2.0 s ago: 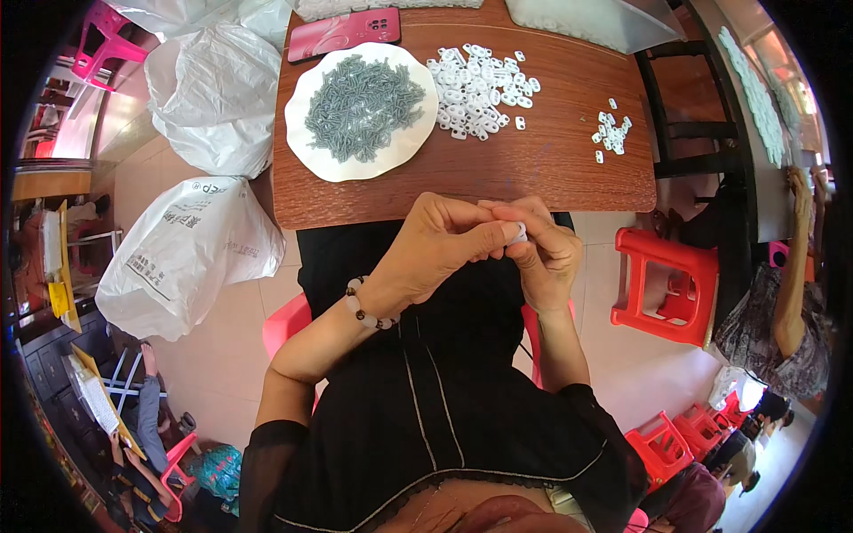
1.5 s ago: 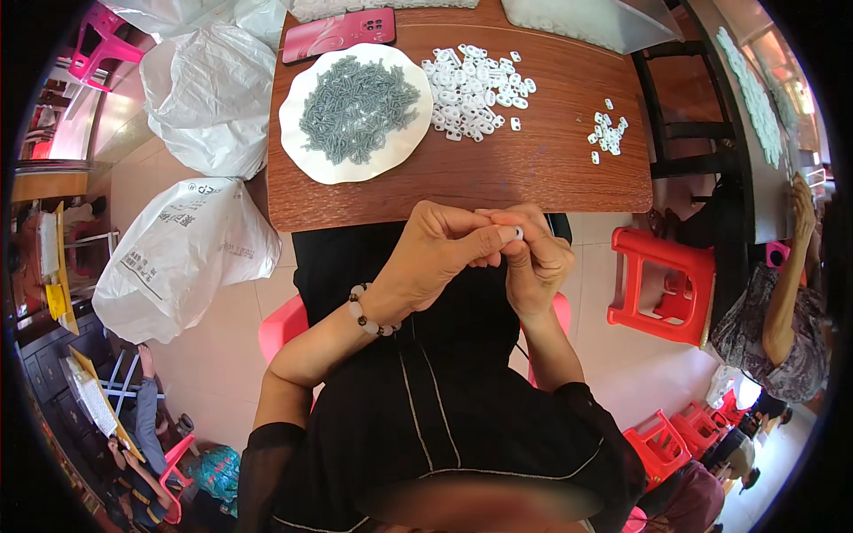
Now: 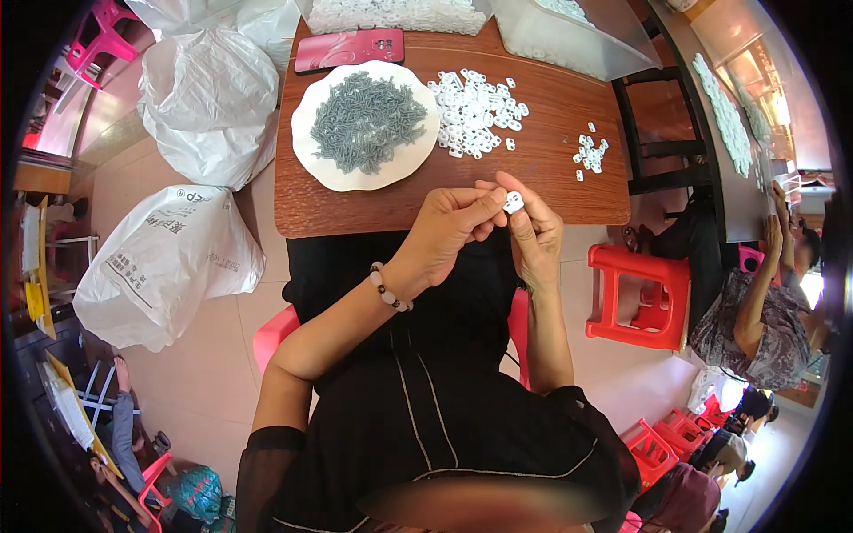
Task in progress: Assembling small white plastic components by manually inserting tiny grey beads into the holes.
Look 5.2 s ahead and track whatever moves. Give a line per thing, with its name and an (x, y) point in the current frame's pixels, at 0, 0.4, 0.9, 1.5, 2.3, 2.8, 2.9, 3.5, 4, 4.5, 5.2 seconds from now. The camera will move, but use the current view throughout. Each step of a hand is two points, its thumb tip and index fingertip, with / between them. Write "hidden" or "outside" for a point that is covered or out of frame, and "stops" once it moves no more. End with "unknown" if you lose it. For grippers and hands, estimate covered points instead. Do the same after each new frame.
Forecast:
white plastic assembled piece: (513, 203) (509, 197) (525, 183) (541, 171) (542, 170) (547, 169) (553, 166) (580, 71) hidden hidden hidden
left hand: (498, 192)/(503, 220) (494, 188)/(499, 215) (479, 194)/(493, 196) unknown
right hand: (519, 211)/(502, 175) (512, 208)/(499, 170) (524, 185)/(513, 168) (540, 172)/(532, 157) (544, 172)/(535, 159) (545, 169)/(536, 156) (548, 166)/(540, 153) (577, 67)/(568, 62) (582, 9)/(590, 11) (527, 100)/(528, 96) (519, 151)/(516, 138)

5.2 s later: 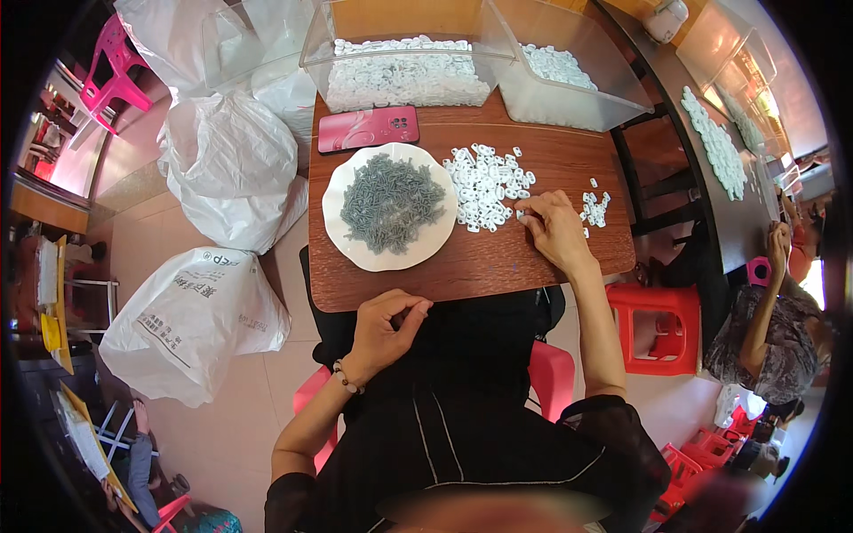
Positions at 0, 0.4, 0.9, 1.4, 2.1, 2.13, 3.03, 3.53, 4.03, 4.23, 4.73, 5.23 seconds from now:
white plastic slotted plate: (520, 215) (522, 221) (490, 255) (487, 256) (428, 223) (427, 223) hidden hidden hidden hidden hidden (431, 226)
left hand: (425, 306)/(428, 303) (428, 303)/(433, 302) (419, 259)/(418, 244) (400, 220)/(396, 217) (412, 210)/(410, 216) (412, 211)/(410, 217) (417, 224)/(409, 225) (411, 225)/(411, 216) (404, 206)/(405, 210) (405, 201)/(408, 207) (399, 201)/(397, 209) (423, 220)/(427, 222)
right hand: (529, 218)/(525, 206) (521, 227)/(525, 217) (494, 258)/(488, 247) (487, 258)/(485, 250) (434, 224)/(431, 210) (432, 224)/(429, 209) (422, 216)/(422, 214) (428, 212)/(425, 217) (419, 208)/(420, 206) (418, 206)/(418, 202) (420, 203)/(420, 203) (440, 216)/(442, 214)

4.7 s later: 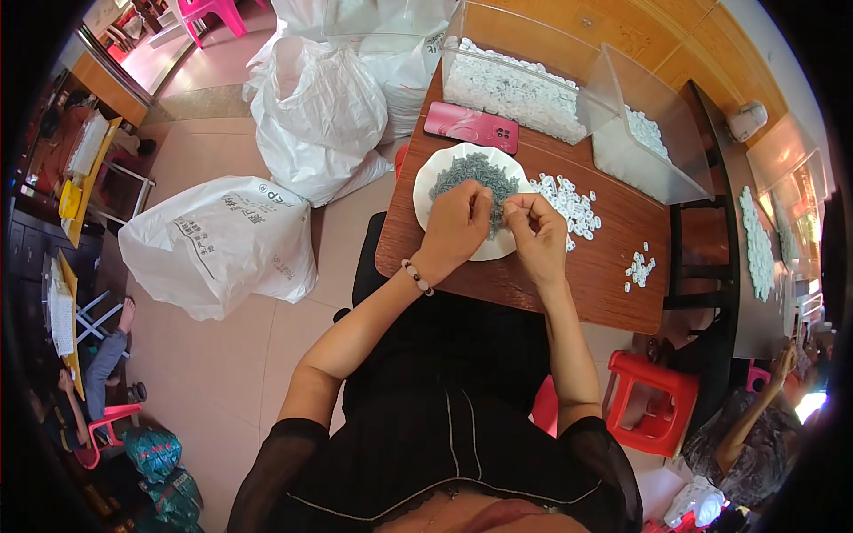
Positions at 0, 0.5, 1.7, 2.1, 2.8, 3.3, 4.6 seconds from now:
white plastic slotted plate: hidden (512, 230) (533, 245) (534, 247) (535, 251) (538, 266) (546, 272)
tiny grey pin: hidden hidden (523, 250) (522, 248) hidden hidden (536, 273)
left hand: (488, 199)/(483, 205) (507, 222)/(507, 226) (512, 240)/(512, 245) (514, 242)/(513, 249) (525, 255)/(527, 259) (530, 262)/(531, 265) (531, 273)/(530, 276)
right hand: (508, 207)/(507, 208) (523, 225)/(524, 223) (533, 247)/(535, 250) (537, 249)/(532, 243) (536, 254)/(533, 256) (542, 266)/(537, 269) (548, 276)/(545, 279)

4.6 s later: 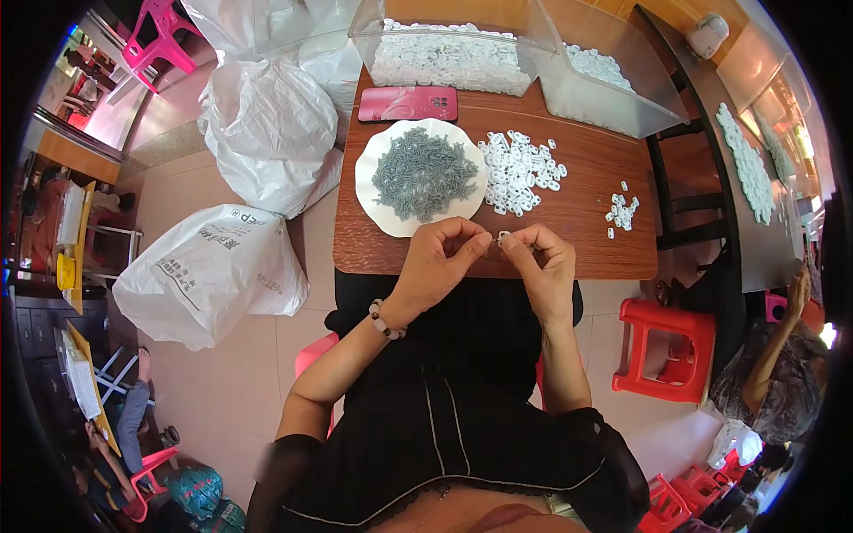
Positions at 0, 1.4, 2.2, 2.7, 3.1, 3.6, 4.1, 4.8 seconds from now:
white plastic slotted plate: (504, 236) (495, 245) (500, 241) (495, 245) (494, 245) (536, 238) (557, 241) (551, 238)
tiny grey pin: (493, 239) (489, 245) (493, 242) (490, 246) (507, 242) (528, 237) (548, 240) (543, 236)
left hand: (487, 240)/(488, 243) (485, 249)/(484, 252) (485, 242)/(488, 248) (486, 245)/(490, 250) (487, 246)/(489, 250) (506, 241)/(513, 241) (522, 188)/(527, 173) (526, 187)/(526, 176)
right hand: (507, 240)/(505, 244) (498, 248)/(499, 253) (505, 241)/(502, 249) (501, 245)/(498, 253) (499, 247)/(497, 255) (541, 241)/(535, 246) (563, 243)/(555, 247) (555, 240)/(551, 245)

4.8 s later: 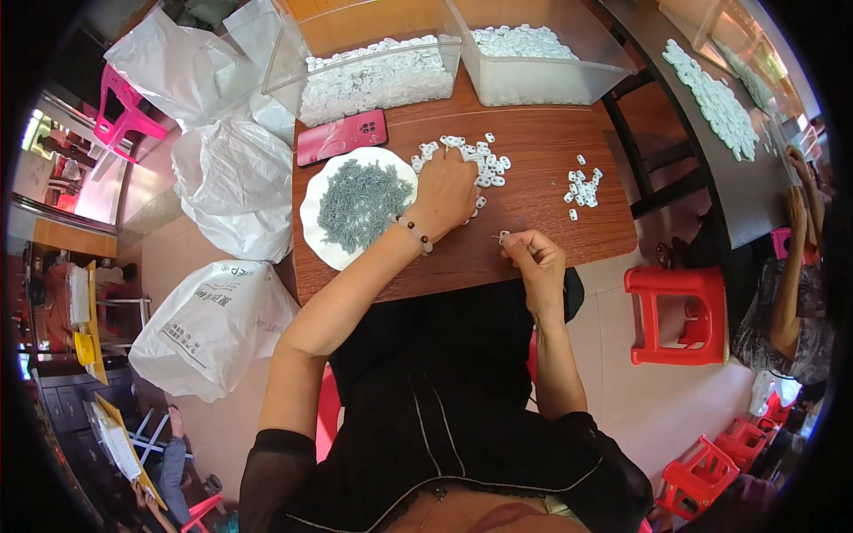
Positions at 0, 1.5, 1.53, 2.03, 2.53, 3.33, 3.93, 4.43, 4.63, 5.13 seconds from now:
white plastic slotted plate: (504, 236) (492, 240) (491, 241) (487, 245) (487, 247) (488, 249) (486, 273) (491, 278) stops
white plastic plate with hole: hidden (471, 238) (473, 242) (474, 244) (470, 244) (473, 248) (477, 268) (484, 272) stops
left hand: (473, 188)/(471, 177) (463, 242)/(470, 234) (465, 243)/(472, 236) (468, 250)/(476, 243) (460, 246)/(473, 244) (470, 252)/(476, 249) (475, 273)/(479, 272) (479, 275)/(486, 284) stops
right hand: (508, 238)/(506, 244) (499, 241)/(494, 241) (497, 242)/(492, 241) (492, 247)/(488, 247) (491, 249)/(492, 253) (488, 253)/(493, 258) (488, 277)/(475, 251) (492, 284)/(476, 262) stops

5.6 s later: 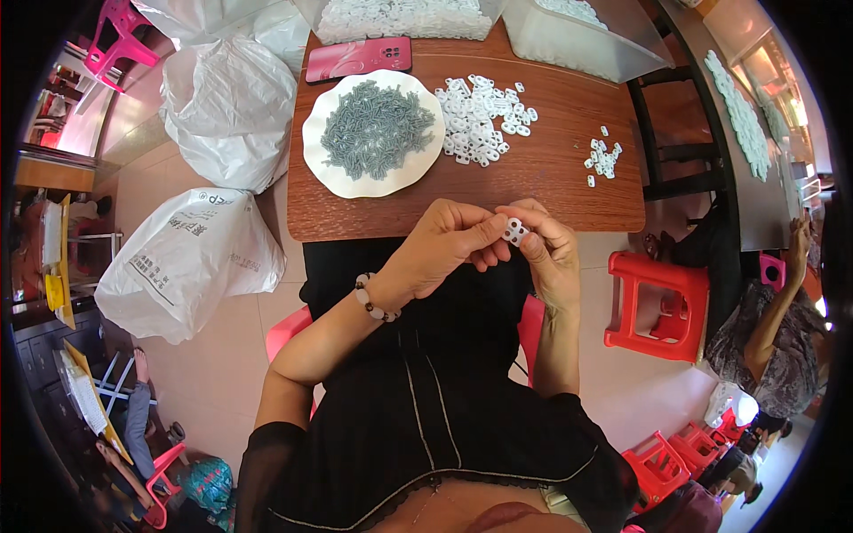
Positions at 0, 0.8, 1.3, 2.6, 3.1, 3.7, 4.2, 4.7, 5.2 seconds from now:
white plastic slotted plate: (517, 235) (513, 243) (513, 251) (521, 213) (510, 215) (542, 178) hidden hidden hidden
white plastic plate with hole: (512, 228) (510, 239) (510, 249) (519, 210) (509, 212) (541, 175) hidden hidden hidden
left hand: (502, 216)/(509, 242) (506, 235)/(495, 252) (508, 249)/(500, 252) (509, 207)/(503, 216) (501, 210)/(496, 218) (473, 198)/(476, 219) (459, 206)/(454, 226) (461, 212)/(455, 229) (463, 218)/(460, 225)
right hand: (525, 236)/(503, 210) (520, 248)/(493, 218) (518, 260)/(495, 228) (540, 217)/(507, 187) (521, 220)/(498, 194) (556, 174)/(535, 153) (603, 2)/outside (523, 147)/(523, 141) (512, 154)/(516, 147)

